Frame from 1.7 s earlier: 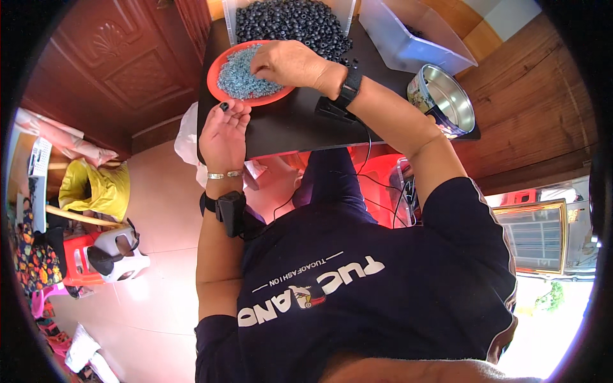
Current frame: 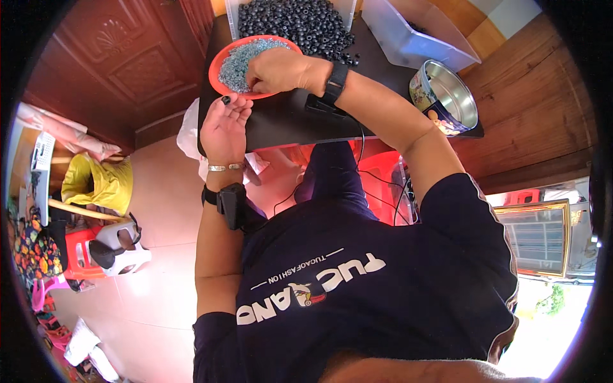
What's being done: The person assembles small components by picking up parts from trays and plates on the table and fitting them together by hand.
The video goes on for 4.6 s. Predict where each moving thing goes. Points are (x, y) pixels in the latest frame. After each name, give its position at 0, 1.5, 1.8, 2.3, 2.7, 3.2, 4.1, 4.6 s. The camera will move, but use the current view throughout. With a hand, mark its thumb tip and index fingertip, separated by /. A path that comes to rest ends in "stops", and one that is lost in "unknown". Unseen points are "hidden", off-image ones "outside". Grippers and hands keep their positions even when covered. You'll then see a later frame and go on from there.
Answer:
black plastic bead shell: (226, 100) (271, 102) (267, 102) (260, 103) stops
left hand: (218, 103)/(231, 96) (263, 100)/(276, 95) (267, 102)/(280, 97) (250, 103)/(263, 102) stops
right hand: (261, 87)/(257, 87) (283, 100)/(276, 92) (283, 104)/(276, 99) (273, 72)/(279, 70) (312, 58)/(309, 52) (306, 55)/(305, 49) (274, 86)/(266, 86) (270, 94)/(263, 89)

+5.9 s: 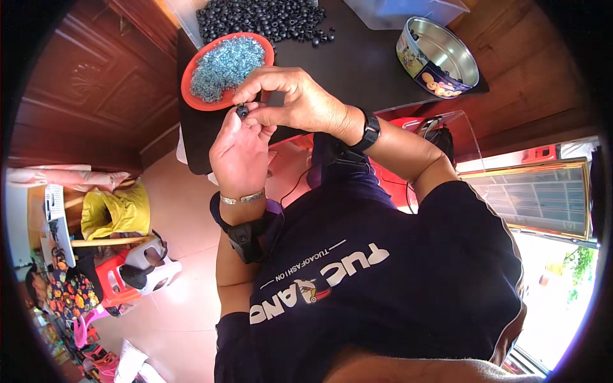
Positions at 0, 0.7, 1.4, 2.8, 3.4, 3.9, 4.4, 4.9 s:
black plastic bead shell: (242, 112) (255, 119) hidden hidden hidden hidden hidden hidden
black plastic bead shell: hidden hidden hidden (255, 101) (255, 109) (252, 110) (251, 115) (255, 118)
left hand: (230, 113)/(245, 98) (242, 121)/(263, 99) (257, 107)/(278, 99) (241, 106)/(263, 97) (246, 111)/(255, 107) (238, 115)/(254, 106) (239, 119)/(254, 105) (245, 121)/(256, 112)
right hand: (251, 123)/(238, 105) (257, 129)/(255, 112) outside (265, 103)/(248, 88) (265, 120)/(253, 103) (260, 116)/(249, 104) (259, 124)/(244, 111) (263, 122)/(249, 112)

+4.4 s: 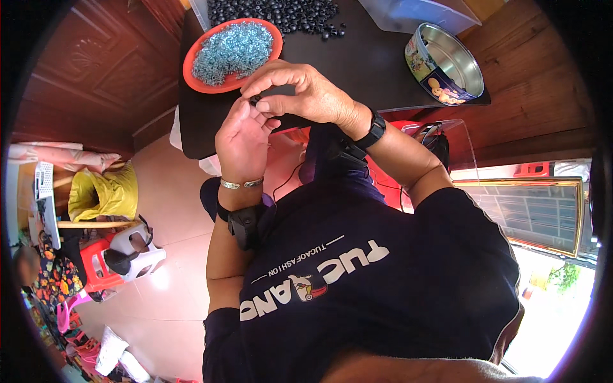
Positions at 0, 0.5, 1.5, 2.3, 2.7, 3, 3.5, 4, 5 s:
black plastic bead shell: (254, 101) (258, 104) (220, 106) (221, 105) (222, 104) (228, 93) (249, 84) (250, 96) (246, 96)
left hand: (241, 104)/(257, 91) (246, 106)/(259, 98) (212, 110)/(225, 105) (212, 110)/(226, 105) (212, 109)/(227, 104) (218, 97)/(233, 93) (239, 88)/(254, 82) (239, 98)/(252, 85) (235, 98)/(248, 95)
right hand: (261, 110)/(247, 96) (266, 109)/(252, 97) (235, 60)/(234, 60) (243, 69)/(240, 66) (235, 62)/(232, 61) (229, 52)/(227, 56) (251, 78)/(244, 79) (259, 99)/(255, 91) (308, 30)/(302, 28)

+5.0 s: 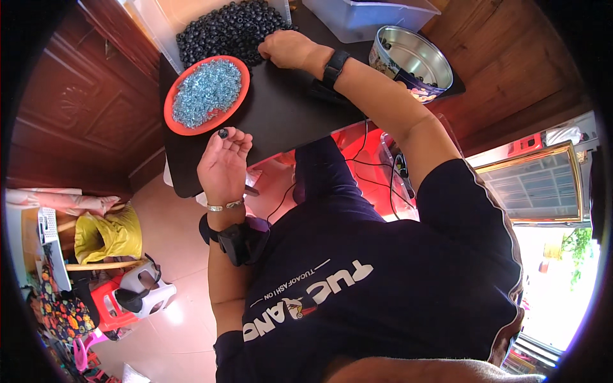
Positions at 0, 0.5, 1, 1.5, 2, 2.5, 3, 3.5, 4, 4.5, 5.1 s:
black plastic bead shell: (223, 133) (222, 131) (222, 131) (215, 128) (222, 126) (244, 107) (258, 86) (251, 109) (258, 126) (265, 132) (273, 139)
left hand: (214, 136)/(226, 133) (216, 134)/(225, 132) (212, 135)/(224, 132) (207, 133)/(223, 128) (212, 132)/(231, 127) (233, 111)/(253, 104) (248, 91)/(264, 83) (243, 111)/(256, 107) (245, 130)/(259, 129) (245, 135)/(258, 127) (256, 138)/(275, 124)
right hand: (274, 57)/(268, 57) (272, 57)/(266, 56) (266, 52)/(267, 49) (282, 57)/(282, 51) (274, 77)/(262, 76) (264, 82)/(252, 79) (269, 71)/(261, 68) (263, 104)/(260, 100) (270, 114)/(266, 114) (263, 131)/(262, 123) (283, 147)/(276, 133)

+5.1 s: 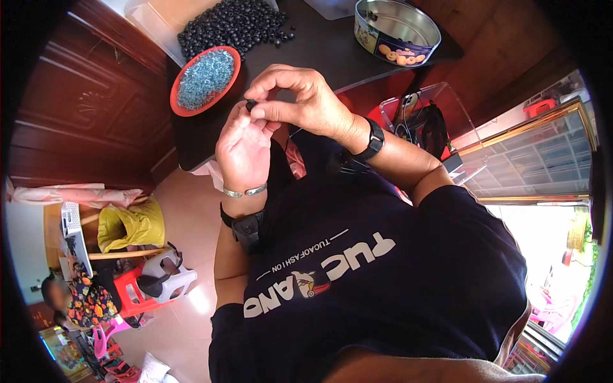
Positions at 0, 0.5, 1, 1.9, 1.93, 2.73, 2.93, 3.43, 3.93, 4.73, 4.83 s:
black plastic bead shell: (251, 105) (258, 111) (256, 114) (260, 115) (261, 115) (249, 97) hidden hidden hidden hidden hidden
left hand: (237, 107)/(254, 94) (246, 112)/(262, 103) (243, 115)/(258, 106) (244, 113)/(264, 108) (245, 113)/(264, 108) (233, 110)/(247, 100) (181, 132)/(186, 121) (167, 136)/(166, 133) (164, 141)/(164, 140) (173, 143)/(173, 141) (173, 146)/(173, 143)
right hand: (258, 109)/(251, 98) (265, 107)/(258, 101) (264, 122)/(256, 108) (264, 127)/(261, 107) (264, 127)/(261, 107) (254, 105)/(256, 90) (271, 29)/(278, 20) outside (312, 69)/(310, 57) (319, 67)/(317, 60) (322, 68)/(319, 61)

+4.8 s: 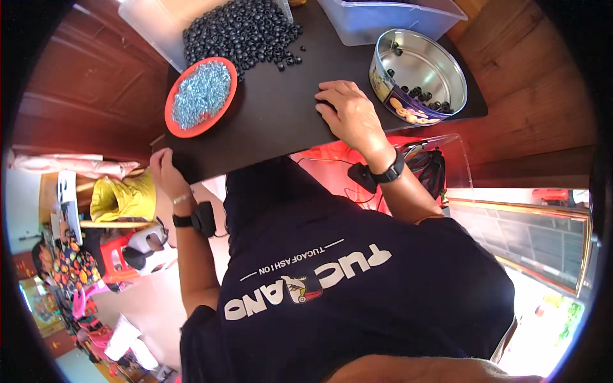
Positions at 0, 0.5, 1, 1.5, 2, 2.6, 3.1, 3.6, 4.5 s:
left hand: (167, 153)/(168, 148) (97, 186)/(85, 180) (92, 207)/(85, 205) (87, 214)/(81, 217) (211, 239)/(212, 239) (236, 244)/(239, 243) (241, 233)/(244, 232) (184, 199)/(188, 192) (196, 144)/(210, 134)
right hand: (324, 107)/(323, 97) (328, 108)/(326, 97) (317, 48)/(319, 41) (305, 48)/(307, 39) (334, 176)/(332, 171) (351, 192)/(351, 191) (359, 178)/(358, 176) (306, 123)/(309, 112) (270, 54)/(265, 49)

